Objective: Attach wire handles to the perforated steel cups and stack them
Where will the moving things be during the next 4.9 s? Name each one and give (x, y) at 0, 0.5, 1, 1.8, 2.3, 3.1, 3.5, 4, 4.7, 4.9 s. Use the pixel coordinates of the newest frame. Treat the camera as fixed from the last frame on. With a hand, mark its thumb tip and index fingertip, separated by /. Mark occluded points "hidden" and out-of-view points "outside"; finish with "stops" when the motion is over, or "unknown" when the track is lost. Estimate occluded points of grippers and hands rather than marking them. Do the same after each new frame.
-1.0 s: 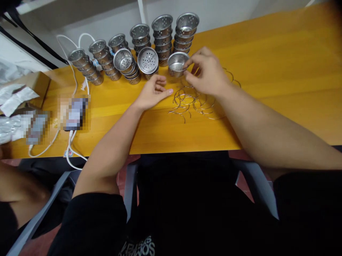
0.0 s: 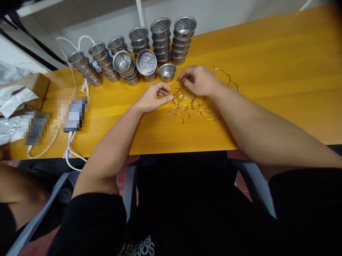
perforated steel cup: (185, 26) (185, 26) (185, 26) (183, 27) (193, 7) (166, 82) (168, 84) (167, 82) (165, 82) (161, 82)
curved wire handle: hidden hidden hidden hidden hidden hidden hidden (183, 92) (183, 87) (183, 83)
left hand: (170, 99)/(170, 92) (169, 100)/(169, 92) (171, 100)/(170, 93) (172, 101)/(170, 94) (172, 100)/(170, 90) (172, 93)/(164, 73) (170, 98)/(165, 75) (171, 96)/(164, 74) (167, 98)/(164, 74) (170, 98)/(165, 75)
right hand: (175, 83)/(177, 82) (185, 84)/(177, 81) (177, 87)/(174, 83) (183, 44)/(189, 39) (196, 16)/(203, 8) (182, 100)/(182, 92) (186, 97)/(183, 98) (190, 92)/(188, 93) (184, 91)/(188, 89) (183, 89)/(185, 87)

